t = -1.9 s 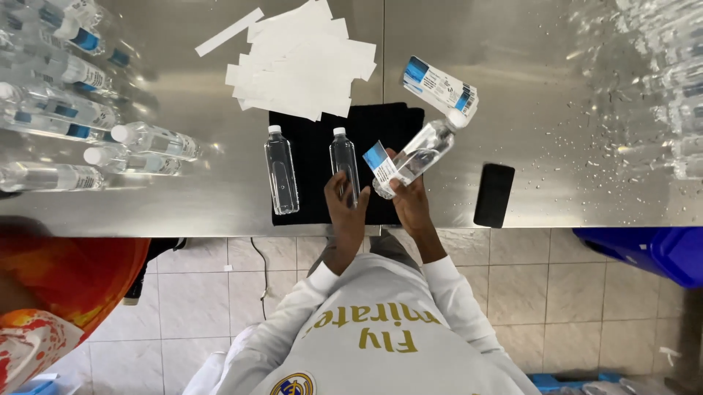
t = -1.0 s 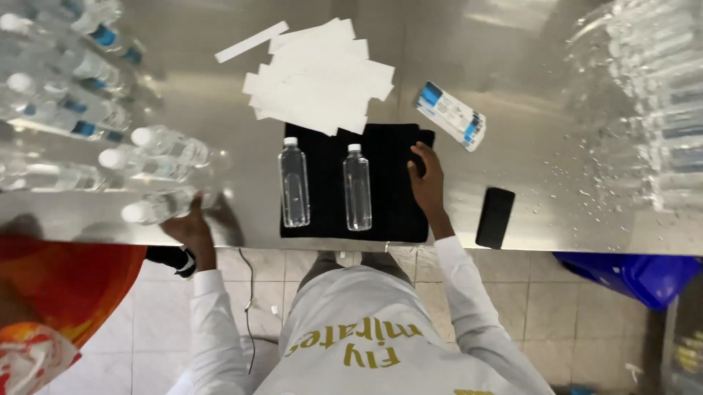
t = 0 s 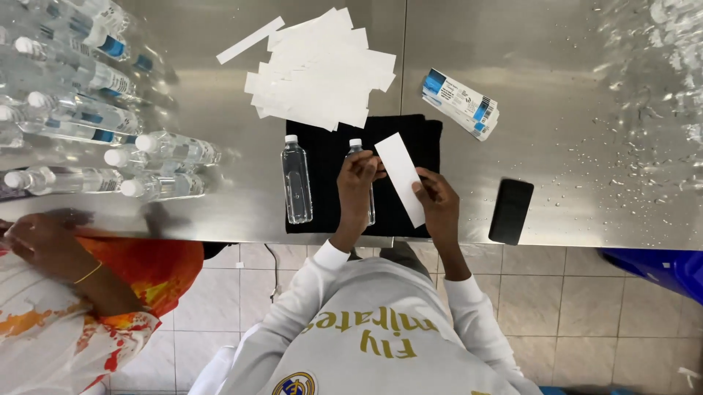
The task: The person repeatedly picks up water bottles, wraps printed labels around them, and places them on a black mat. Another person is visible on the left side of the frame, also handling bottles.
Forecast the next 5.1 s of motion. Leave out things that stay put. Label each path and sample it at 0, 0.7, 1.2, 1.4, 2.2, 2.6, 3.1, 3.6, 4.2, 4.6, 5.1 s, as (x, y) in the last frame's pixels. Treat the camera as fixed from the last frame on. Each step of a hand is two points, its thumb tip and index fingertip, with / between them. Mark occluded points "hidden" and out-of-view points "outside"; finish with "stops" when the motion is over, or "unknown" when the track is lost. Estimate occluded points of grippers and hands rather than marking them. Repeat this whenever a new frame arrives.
blue and white printed label: (401, 178) (397, 208) (366, 199) (400, 226) (411, 208) (428, 173) (468, 167) (376, 172) (357, 203) (357, 208) (359, 209)
left hand: (373, 161)/(373, 153) (389, 197)/(393, 193) (355, 167)/(359, 162) (403, 196)/(408, 184) (394, 193)/(407, 184) (423, 174)/(425, 154) (288, 65)/(283, 65) (385, 197)/(375, 171) (340, 202)/(341, 207) (346, 204)/(342, 205) (345, 208)/(338, 202)
right hand: (414, 182)/(417, 169) (401, 198)/(403, 189) (402, 241)/(402, 230) (416, 209)/(420, 199) (408, 207)/(408, 200) (416, 181)/(419, 173) (494, 180)/(495, 174) (390, 192)/(391, 175) (379, 199)/(382, 198) (377, 203)/(382, 201) (375, 205)/(379, 203)

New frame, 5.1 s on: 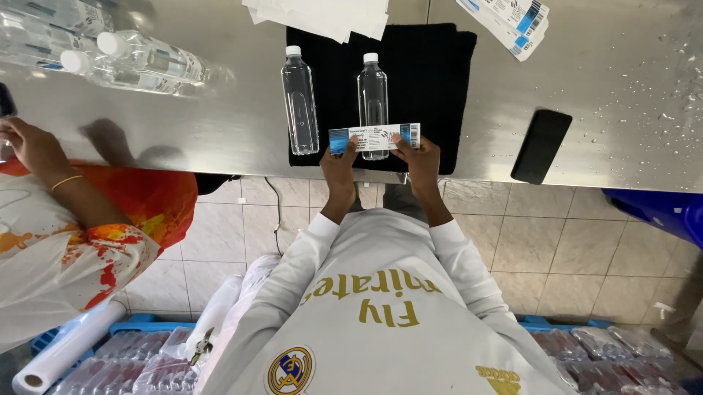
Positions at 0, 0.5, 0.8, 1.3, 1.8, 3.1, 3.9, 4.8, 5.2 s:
clear water bottle with white cap: (373, 106) (373, 106) (373, 106) (361, 104) (359, 97) (160, 117) stops
clear water bottle with white cap: (300, 102) (300, 102) (300, 102) (300, 102) (300, 102) (300, 102) (372, 99) (363, 101) (363, 101)
blue and white printed label: (375, 138) (375, 138) (373, 138) (353, 130) (348, 123) (177, 117) (184, 114) stops
blue and white printed label: hidden hidden hidden hidden hidden (498, 3) (444, 82) (400, 130) (404, 138)
left hand: (356, 138)/(348, 132) (357, 138)/(352, 134) (362, 133)/(357, 134) (350, 127)/(348, 132) (351, 122)/(344, 126) (207, 104)/(165, 120) (387, 114)/(348, 81) (398, 124)/(398, 123) (380, 120)/(382, 119)
right hand: (391, 135)/(396, 133) (391, 135)/(396, 133) (388, 136)/(394, 132) (379, 131)/(374, 119) (349, 96)/(356, 98) (475, 26)/outside (455, 88)/(460, 79) (394, 138)/(398, 115) (429, 133)/(422, 130)

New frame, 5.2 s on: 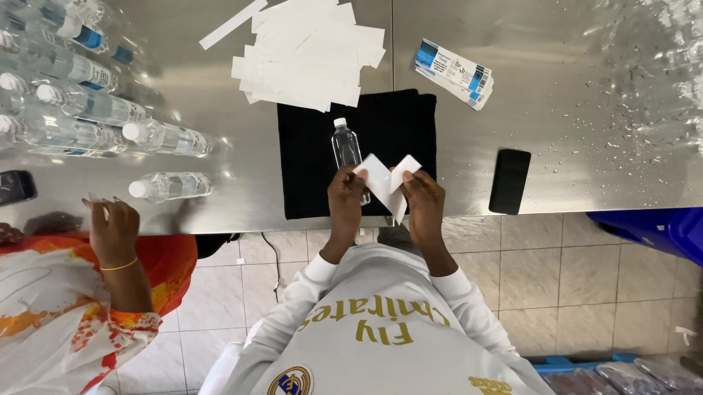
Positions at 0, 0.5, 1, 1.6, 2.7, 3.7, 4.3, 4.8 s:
blue and white printed label: (384, 184) (380, 174) (382, 192) (399, 180) (356, 176) (353, 185) (338, 183) (333, 179)
left hand: (361, 171)/(363, 170) (380, 164)/(377, 149) (380, 173)/(387, 152) (377, 134)/(397, 137) (340, 184)/(339, 184) (341, 186)/(334, 191) (333, 184)/(330, 190) (328, 189)/(300, 180)
right hand: (405, 178)/(399, 176) (401, 165)/(403, 153) (386, 177)/(377, 171) (419, 160)/(412, 152) (381, 184)/(379, 183) (369, 182)/(373, 181) (345, 172)/(360, 168) (335, 168)/(338, 160)

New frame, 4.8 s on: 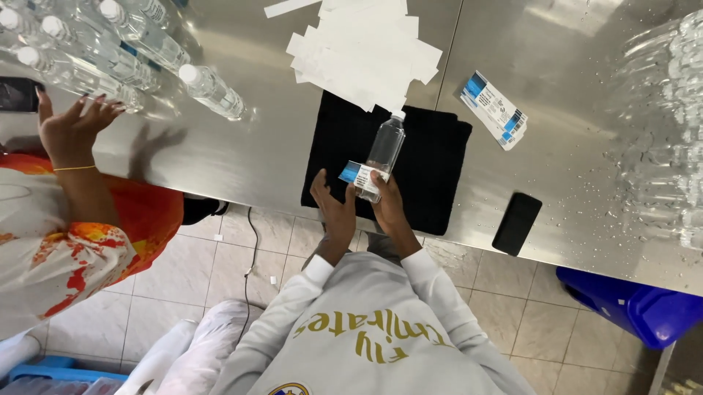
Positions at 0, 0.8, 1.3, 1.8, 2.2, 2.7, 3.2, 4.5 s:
clear water bottle with white cap: (381, 156) (214, 168) (127, 94) stops
clear water bottle with white cap: hidden hidden hidden outside outside outside outside (436, 181)
clear water bottle with white cap: hidden hidden hidden hidden outside outside outside (398, 172)
clear water bottle with white cap: hidden hidden hidden hidden outside outside outside (340, 146)
blue and white printed label: (364, 178) (230, 166) (207, 132) hidden hidden hidden hidden hidden
left hand: (356, 187)/(330, 171) (225, 195)/(218, 164) (232, 133)/(190, 130) (410, 179)/(392, 156) (646, 204)/(647, 182) outside (690, 248)/outside (375, 165)/(355, 136)
right hand: (371, 168)/(371, 161) (392, 321)/(283, 310) (349, 266)/(349, 254) (551, 235)/(562, 224) outside outside (695, 244)/outside (456, 175)/(466, 168)

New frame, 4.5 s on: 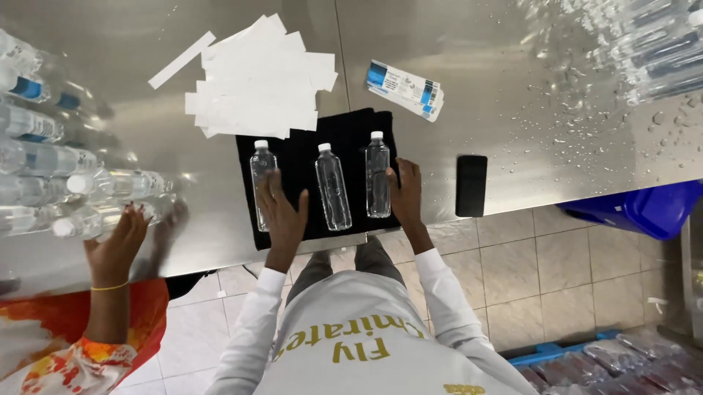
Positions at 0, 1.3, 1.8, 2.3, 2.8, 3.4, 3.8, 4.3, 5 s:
blue and white printed label: (403, 89) (366, 184) (305, 188) (334, 201) (359, 205) (384, 133) (388, 151) (381, 182) (385, 198)
left hand: (305, 187)/(275, 168) (353, 182)/(356, 173) (278, 186)/(279, 182) (324, 189)/(325, 175) (351, 191)/(351, 174) (256, 110)/(263, 111) (371, 174)/(364, 150) (366, 186)/(366, 185) (373, 200)/(370, 207)
right hand: (389, 166)/(398, 155) (359, 189)/(363, 170) (356, 219)/(362, 217) (348, 192)/(349, 185) (361, 185)/(356, 179) (425, 149)/(421, 145) (402, 156)/(399, 148) (405, 199)/(397, 195) (399, 196)/(400, 199)

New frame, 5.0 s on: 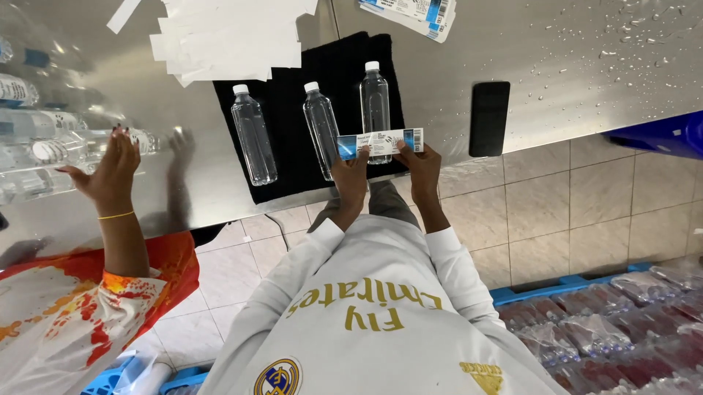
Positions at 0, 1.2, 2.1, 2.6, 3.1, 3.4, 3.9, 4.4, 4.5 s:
clear water bottle with white cap: (376, 112) (376, 112) (367, 110) (358, 127) (213, 197) (124, 197) (97, 185) stops
blue and white printed label: (380, 143) (377, 141) (350, 139) (297, 154) (211, 212) (140, 191) (120, 179) stops
blue and white printed label: hidden hidden hidden hidden hidden (383, 8) outside (315, 123) (317, 133)
left hand: (367, 146)/(365, 154) (365, 145)/(362, 142) (357, 140)/(357, 147) (332, 171)/(291, 142) (267, 193)/(235, 174) (186, 171)/(148, 174) (163, 171)/(121, 191) (296, 106)/(297, 95) (306, 117)/(303, 106)
right hand: (396, 139)/(399, 142) (389, 138)/(390, 145) (355, 135)/(366, 127) (319, 153)/(328, 100) (245, 217)/(224, 156) (333, 99)/(329, 81) (408, 11)/(401, 5) (351, 114)/(351, 100) (349, 128)/(350, 111)

